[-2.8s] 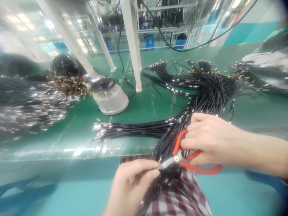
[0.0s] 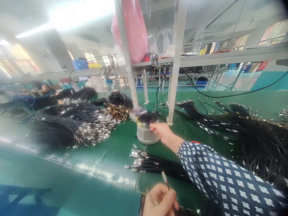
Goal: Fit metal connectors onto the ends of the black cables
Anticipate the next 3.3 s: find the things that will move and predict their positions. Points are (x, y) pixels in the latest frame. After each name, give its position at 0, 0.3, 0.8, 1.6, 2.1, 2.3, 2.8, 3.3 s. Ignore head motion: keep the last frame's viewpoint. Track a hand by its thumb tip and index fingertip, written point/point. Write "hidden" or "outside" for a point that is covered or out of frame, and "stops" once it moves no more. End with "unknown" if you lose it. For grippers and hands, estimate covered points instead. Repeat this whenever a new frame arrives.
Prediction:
black cable with metal connector: (168, 183) (171, 187) (190, 203) (192, 207) (191, 207) (191, 205) (183, 203) (183, 203)
small piece of yellow tape: (150, 127) (164, 157) (199, 200) (195, 200) (192, 199) (191, 199) (189, 198) (187, 198)
right hand: (149, 124)/(149, 125) (162, 156)/(167, 162) (199, 206)/(204, 209) (197, 203)/(201, 209) (197, 202)/(201, 212) (199, 207)/outside (193, 189)/(191, 198) (189, 197)/(192, 210)

